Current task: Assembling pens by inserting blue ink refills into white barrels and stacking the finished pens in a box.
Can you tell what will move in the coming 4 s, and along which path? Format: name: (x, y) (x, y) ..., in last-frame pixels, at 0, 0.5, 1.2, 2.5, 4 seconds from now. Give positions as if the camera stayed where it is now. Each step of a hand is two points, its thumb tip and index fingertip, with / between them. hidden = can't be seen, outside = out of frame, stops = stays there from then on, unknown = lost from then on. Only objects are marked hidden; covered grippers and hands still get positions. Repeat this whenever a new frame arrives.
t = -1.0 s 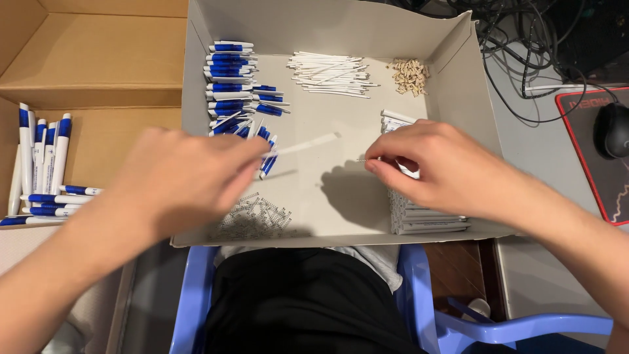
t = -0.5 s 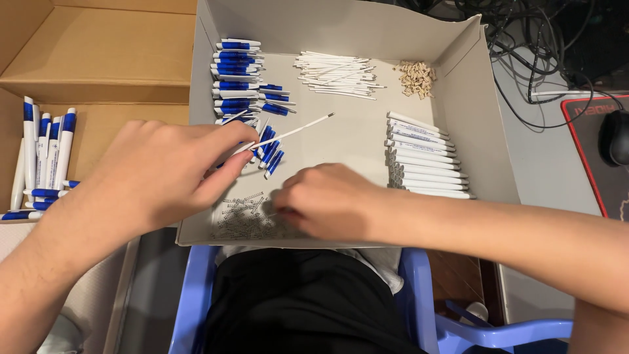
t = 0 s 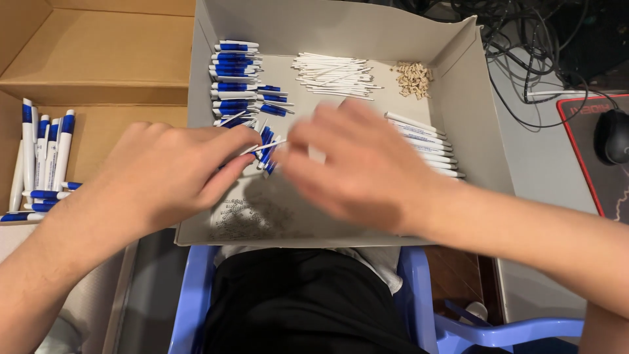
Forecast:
thin white ink refill: (279, 143) (335, 115) (334, 55) hidden hidden
blue pen cap with white clip: hidden hidden (244, 152) (342, 157) (242, 131)
left hand: (245, 158)/(243, 146) (253, 158)/(261, 135) (231, 159)/(259, 144) (322, 154)/(332, 150) (218, 128)/(209, 139)
right hand: (290, 161)/(290, 157) (337, 126)/(333, 115) (381, 58)/(369, 65) (357, 155)/(332, 144) (440, 61)/(439, 73)

